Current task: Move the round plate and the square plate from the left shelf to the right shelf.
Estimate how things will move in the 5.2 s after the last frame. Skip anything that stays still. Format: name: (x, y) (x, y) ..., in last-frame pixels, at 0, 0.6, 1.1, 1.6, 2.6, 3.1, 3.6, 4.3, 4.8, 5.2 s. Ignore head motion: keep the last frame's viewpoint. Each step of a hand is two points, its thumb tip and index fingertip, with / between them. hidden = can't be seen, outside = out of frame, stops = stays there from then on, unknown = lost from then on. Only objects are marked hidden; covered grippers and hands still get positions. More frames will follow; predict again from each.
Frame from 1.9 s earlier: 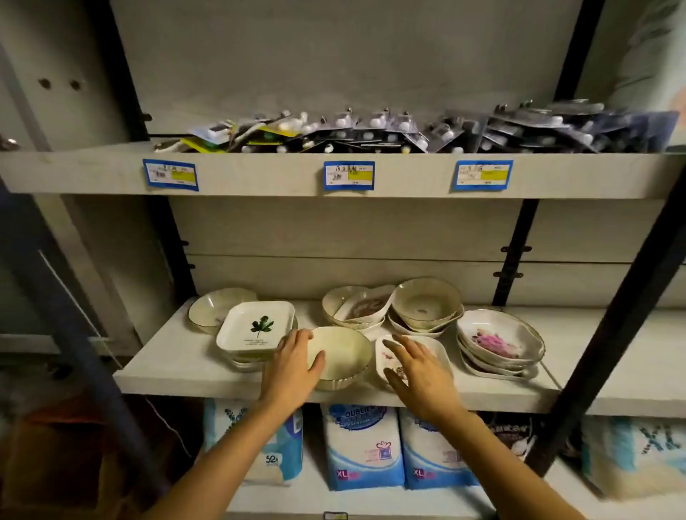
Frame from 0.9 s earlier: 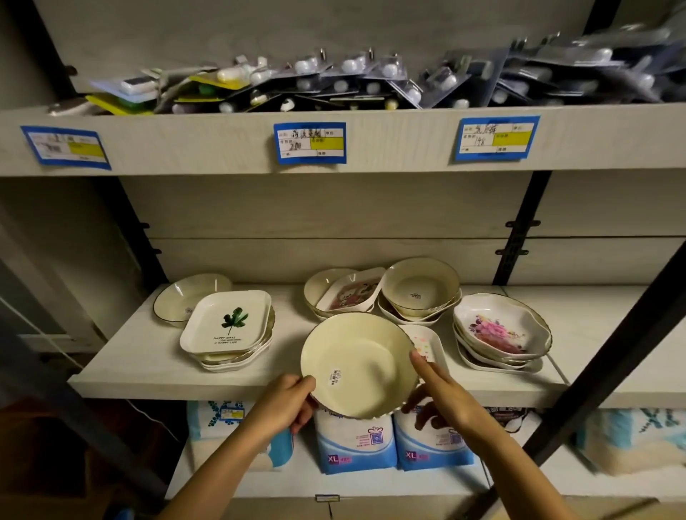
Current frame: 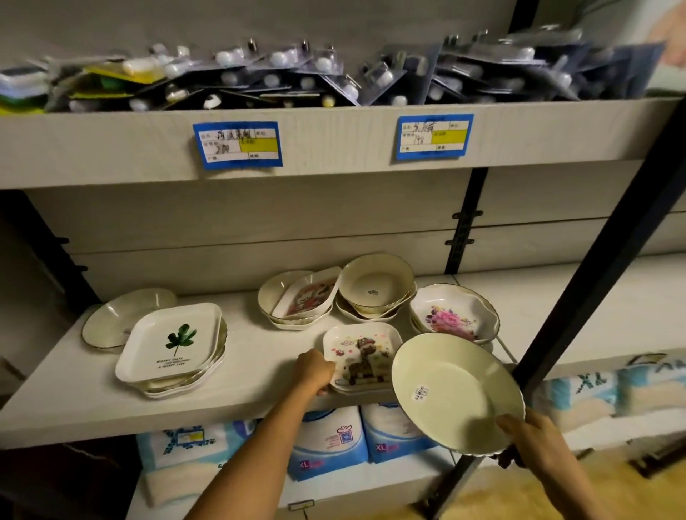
cream round plate: (458, 393) (453, 388) (528, 404) (677, 405) outside (624, 293) (565, 286) (561, 290) stops
square giraffe plate: (362, 356) (341, 343) (381, 367) (500, 403) (654, 369) (621, 340) (605, 330) (676, 295) (633, 300) (631, 297)
left hand: (333, 365)/(323, 371) (299, 336)/(299, 360) (336, 363)/(342, 372) (463, 411)/(457, 408) (642, 387)/(643, 389) (608, 351)/(624, 360) (592, 343)/(617, 350) (675, 300)/(677, 313) (642, 314)/(648, 324) (658, 311)/(667, 317)
right hand: (498, 421)/(497, 432) (496, 416)/(492, 425) (575, 419)/(569, 430) outside outside (659, 286)/(649, 293) (598, 291)/(587, 305) outside (666, 299)/(667, 305) outside

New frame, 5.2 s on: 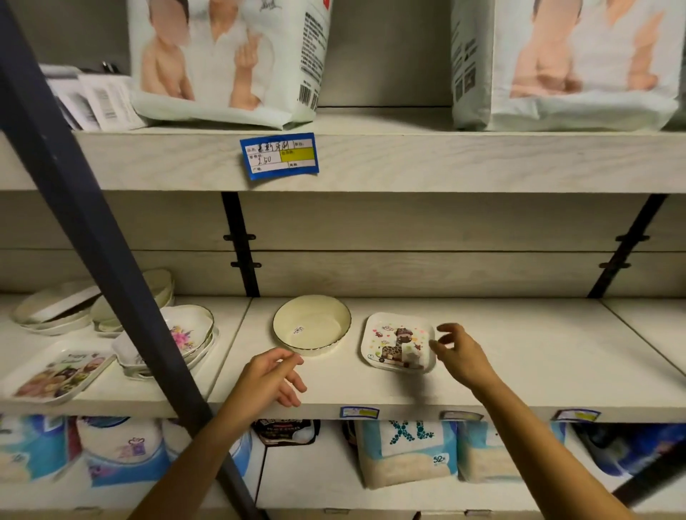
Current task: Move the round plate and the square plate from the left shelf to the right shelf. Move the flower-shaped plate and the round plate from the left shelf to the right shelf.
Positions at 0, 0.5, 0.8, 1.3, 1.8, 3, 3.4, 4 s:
flower-shaped plate with roses: (171, 336) (171, 336) (171, 336) (171, 336) (174, 338) (94, 427) (131, 456) (122, 448)
cream round plate: hidden hidden hidden hidden hidden (83, 333) (138, 338) (80, 325)
left hand: (297, 358)/(305, 365) (203, 371)/(217, 379) (85, 387)/(97, 396) (26, 385)/(26, 397) (129, 337)/(130, 348) (29, 350)/(2, 394) (126, 350)/(112, 365) (62, 328)/(52, 343)
right hand: (430, 341)/(436, 330) (311, 368)/(307, 355) (158, 392)/(165, 379) (64, 375)/(67, 367) (92, 370)/(93, 364) (104, 432)/(109, 410) (129, 473)/(143, 450) (132, 464)/(130, 437)

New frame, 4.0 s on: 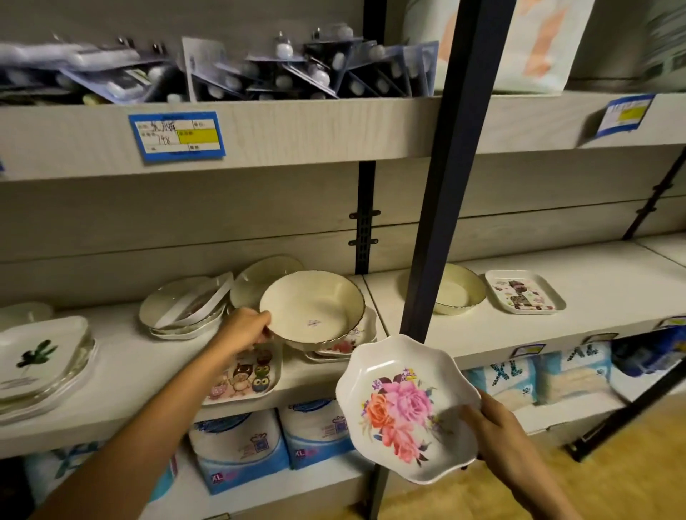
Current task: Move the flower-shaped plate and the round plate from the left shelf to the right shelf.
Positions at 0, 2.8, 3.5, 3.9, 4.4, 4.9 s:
flower-shaped plate with roses: (408, 407) (562, 269) stops
cream round plate: (312, 308) (523, 320) (480, 279) (448, 278) (445, 285) (445, 285)
left hand: (269, 317)/(272, 332) (513, 341)/(538, 353) (466, 305)/(485, 328) (451, 309)/(467, 325) (454, 318)/(469, 337) (358, 366)/(371, 387)
right hand: (458, 410)/(441, 390) (619, 274)/(613, 282) (531, 285)/(529, 281) (494, 292)/(495, 284) (511, 289)/(504, 283) (454, 359)/(446, 356)

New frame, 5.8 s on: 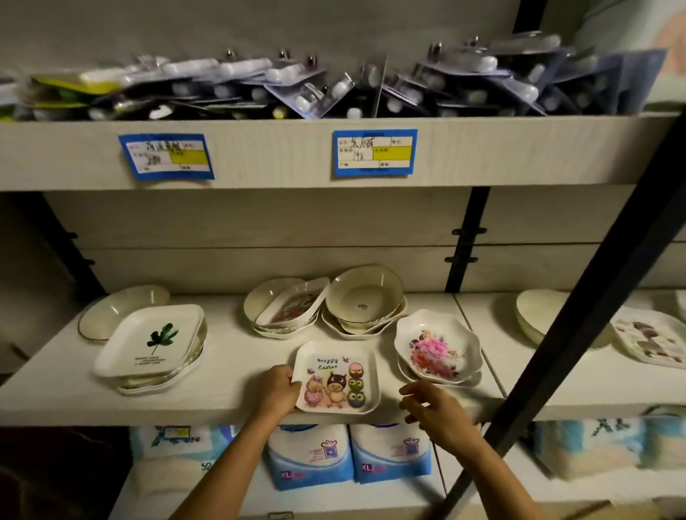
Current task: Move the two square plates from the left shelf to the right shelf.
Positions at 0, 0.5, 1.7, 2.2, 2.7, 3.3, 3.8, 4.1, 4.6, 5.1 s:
square Happy Easter plate: (336, 377) (382, 406) (407, 367) (461, 420) outside outside outside outside outside outside
square Best Friends plate: (293, 303) (293, 303) (280, 293) (274, 384) (409, 469) (568, 434) (682, 387) (680, 349) (654, 333) (668, 329)
left hand: (297, 382)/(297, 385) (334, 400)/(333, 400) (292, 312)/(297, 317) (283, 427)/(283, 421) outside (653, 516)/(638, 496) outside outside outside outside
right hand: (405, 401)/(399, 395) (411, 400)/(417, 404) (445, 371)/(441, 372) (484, 404)/(480, 400) outside outside outside outside outside outside

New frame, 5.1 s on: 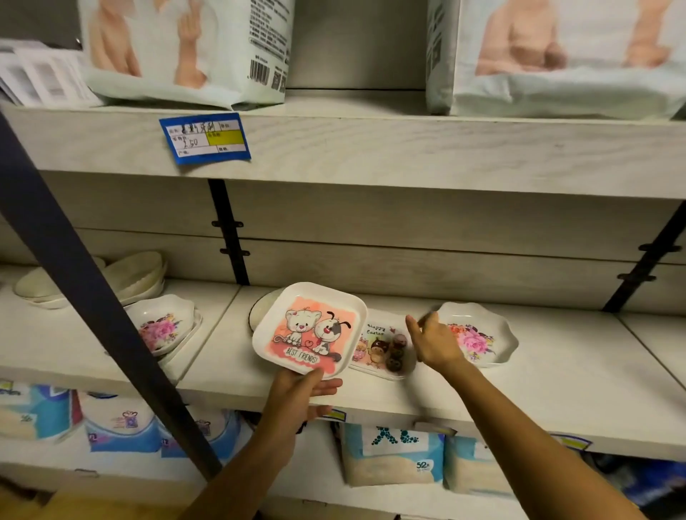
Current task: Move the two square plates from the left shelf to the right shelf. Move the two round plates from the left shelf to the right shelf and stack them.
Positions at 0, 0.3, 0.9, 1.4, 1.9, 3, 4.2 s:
square Best Friends plate: (310, 329) (345, 332) (379, 332) (379, 340) stops
cream round plate: (131, 273) (131, 273) (131, 273) (131, 273) (131, 273) (131, 273) (109, 276)
left hand: (323, 368)/(326, 361) (361, 374)/(361, 360) (292, 349)/(297, 344) (282, 349)/(284, 336) (267, 370)/(272, 355) outside (47, 293)/(33, 297)
right hand: (409, 316)/(423, 323) (377, 351)/(386, 352) (411, 343)/(419, 339) (406, 354)/(425, 346) (370, 357)/(364, 355) outside (64, 295)/(78, 300)

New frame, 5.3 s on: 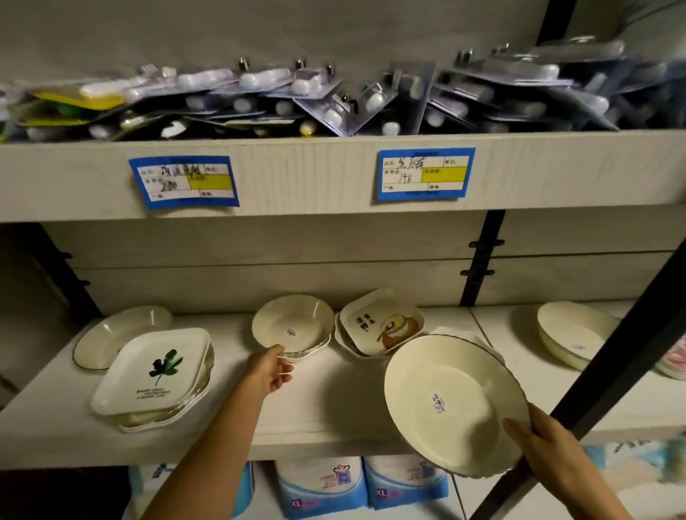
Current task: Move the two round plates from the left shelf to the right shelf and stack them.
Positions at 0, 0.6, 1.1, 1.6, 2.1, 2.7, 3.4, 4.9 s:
cream round plate: (458, 405) (436, 393) (457, 416) (593, 478) outside outside (560, 327) hidden
cream round plate: (293, 323) (283, 320) (299, 402) (436, 502) outside outside (660, 367) (587, 329)
left hand: (285, 350)/(288, 363) (259, 353)/(260, 363) (244, 445)/(229, 483) outside outside outside (648, 413)/outside outside
right hand: (504, 418)/(502, 416) (489, 409)/(480, 409) (526, 436)/(513, 431) outside outside outside (628, 324)/(631, 326) (640, 344)/(634, 328)

